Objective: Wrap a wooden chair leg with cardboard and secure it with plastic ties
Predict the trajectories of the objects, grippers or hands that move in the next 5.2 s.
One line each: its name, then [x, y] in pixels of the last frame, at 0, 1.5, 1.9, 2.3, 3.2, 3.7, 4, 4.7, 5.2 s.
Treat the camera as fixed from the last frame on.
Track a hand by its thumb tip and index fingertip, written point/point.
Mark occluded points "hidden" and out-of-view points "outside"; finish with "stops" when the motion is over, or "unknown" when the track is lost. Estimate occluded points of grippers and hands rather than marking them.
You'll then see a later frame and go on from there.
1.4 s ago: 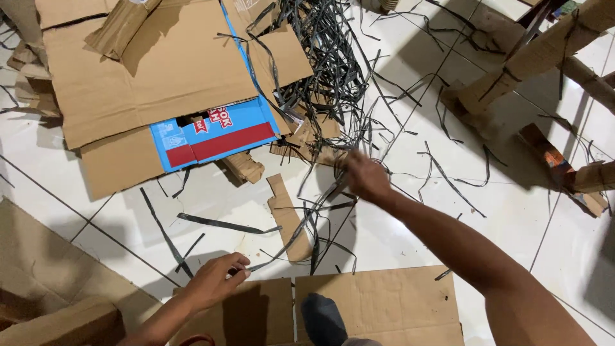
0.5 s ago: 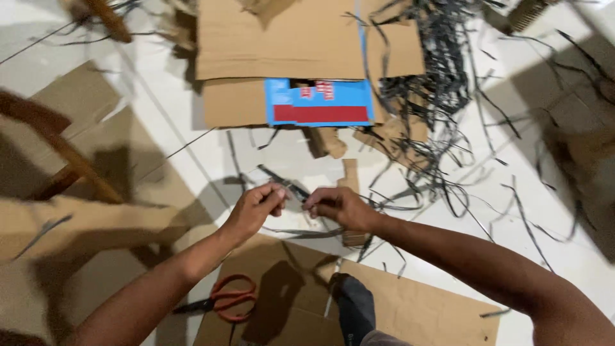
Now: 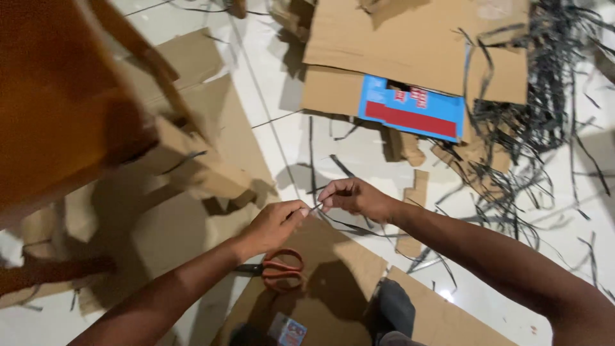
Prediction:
short gray-black plastic tie: [315, 207] [215, 192] [209, 194] [211, 198] [233, 189] [239, 198] [237, 205] [232, 195] [239, 194]
left hand: [304, 210]/[308, 216] [221, 194]/[195, 158] [202, 193]/[189, 161] [198, 199]/[200, 200] [232, 194]/[238, 198] [231, 197]/[235, 203] [239, 197]/[242, 202] [245, 208]/[244, 210] [236, 203]/[239, 194]
right hand: [326, 201]/[321, 198] [212, 194]/[218, 175] [211, 193]/[210, 179] [217, 195]/[221, 166] [239, 181]/[240, 183] [248, 207]/[252, 209] [244, 218]/[248, 223] [225, 194]/[234, 200] [237, 191]/[243, 193]

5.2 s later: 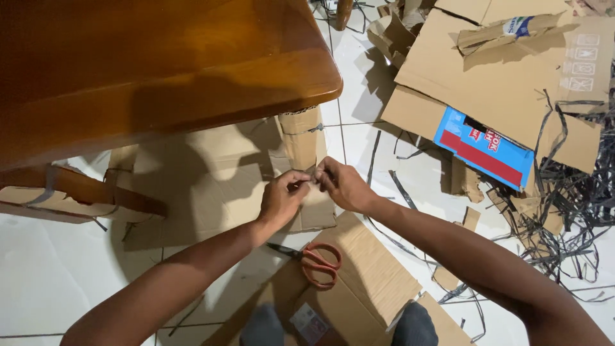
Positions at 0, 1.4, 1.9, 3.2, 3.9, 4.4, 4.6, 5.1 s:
short gray-black plastic tie: [313, 178] [314, 173] [312, 172] [313, 175] [312, 170] [315, 164] [312, 161] [315, 167]
right hand: [316, 174]/[318, 178] [319, 178]/[320, 182] [320, 174]/[320, 177] [319, 177]/[318, 176] [327, 166]/[330, 167] [322, 153]/[324, 153] [323, 156]/[323, 158] [325, 169]/[326, 175]

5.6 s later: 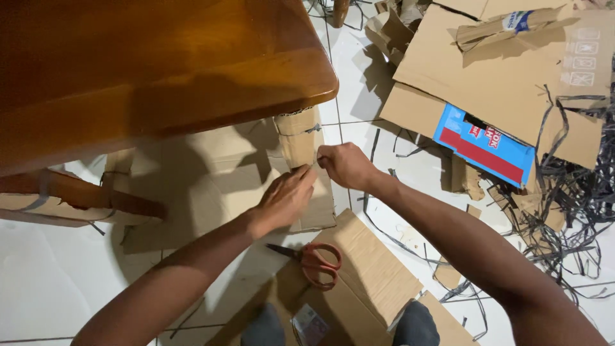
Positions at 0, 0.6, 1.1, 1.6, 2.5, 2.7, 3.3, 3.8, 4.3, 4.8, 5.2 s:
left hand: [311, 189]/[309, 188] [317, 183]/[315, 188] [308, 191]/[314, 188] [309, 182]/[312, 184] [322, 175]/[322, 173] [322, 169]/[322, 169] [309, 177]/[316, 172] [307, 180]/[312, 165] [308, 180]/[314, 165] [309, 185]/[314, 166] [311, 195]/[318, 169]
right hand: [324, 161]/[324, 166] [328, 164]/[326, 171] [326, 157]/[319, 161] [326, 173]/[319, 169] [321, 174]/[315, 163] [315, 174]/[313, 167] [314, 167]/[313, 164] [318, 163]/[315, 172] [317, 165]/[315, 170] [316, 166]/[313, 168] [313, 168]/[312, 168]

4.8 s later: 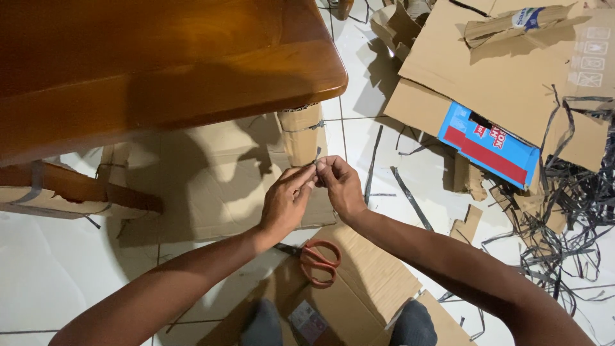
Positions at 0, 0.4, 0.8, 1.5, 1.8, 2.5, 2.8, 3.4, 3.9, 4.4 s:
left hand: [310, 183]/[316, 164] [312, 194]/[320, 166] [311, 177]/[314, 169] [313, 171]/[315, 172] [313, 170]/[315, 172] [310, 171]/[312, 176] [312, 170]/[313, 172] [312, 168]/[312, 172] [308, 172]/[302, 173] [325, 157]/[289, 137]
right hand: [318, 164]/[315, 166] [315, 165]/[314, 165] [317, 161]/[315, 167] [316, 167]/[315, 169] [317, 165]/[314, 166] [328, 155]/[332, 150] [331, 152]/[331, 150] [331, 162]/[329, 163] [327, 170]/[328, 164] [309, 178]/[309, 157]

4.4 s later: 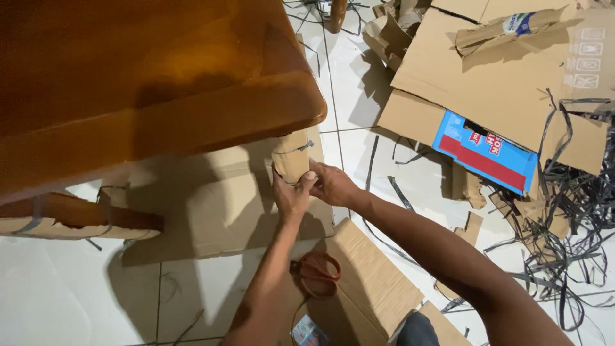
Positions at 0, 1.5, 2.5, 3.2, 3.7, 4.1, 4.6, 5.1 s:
long gray-black plastic strip: [365, 223] [439, 253] [456, 259] [535, 228] [441, 201] [396, 201] [375, 214] [349, 197]
left hand: [318, 170]/[283, 152] [472, 259]/[473, 257] [485, 270]/[485, 269] [488, 210]/[493, 218] [364, 180]/[371, 179] [283, 207]/[291, 218] [300, 227]/[299, 220] [252, 238]/[263, 234]
right hand: [303, 191]/[304, 171] [550, 239]/[544, 234] [560, 262]/[567, 260] [503, 231]/[505, 229] [452, 213]/[454, 222] [443, 162]/[448, 169] [410, 151]/[406, 152] [409, 155]/[409, 161]

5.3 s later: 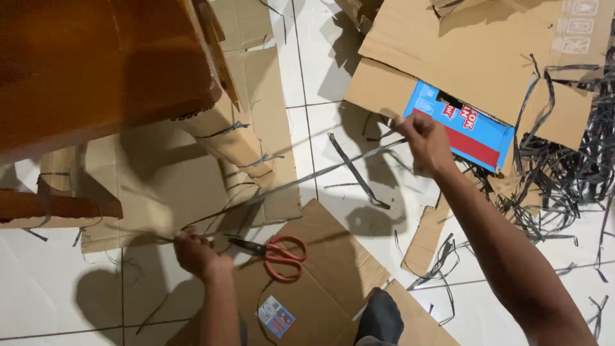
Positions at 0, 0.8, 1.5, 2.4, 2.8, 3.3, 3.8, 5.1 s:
long gray-black plastic strip: [298, 181] [367, 181] [300, 211] [263, 177] [257, 182] [251, 180] [275, 179] [274, 184]
left hand: [182, 231]/[194, 232] [410, 314]/[391, 267] [290, 213]/[295, 213] [256, 176]/[252, 169] [243, 164]/[248, 172] [245, 183]/[257, 190] [271, 184]/[273, 184] [276, 184]/[278, 186]
right hand: [398, 117]/[397, 131] [352, 159]/[351, 163] [306, 215]/[306, 212] [269, 154]/[263, 150] [273, 160]/[270, 159] [281, 158]/[273, 157] [280, 166]/[282, 167] [289, 205]/[284, 205]

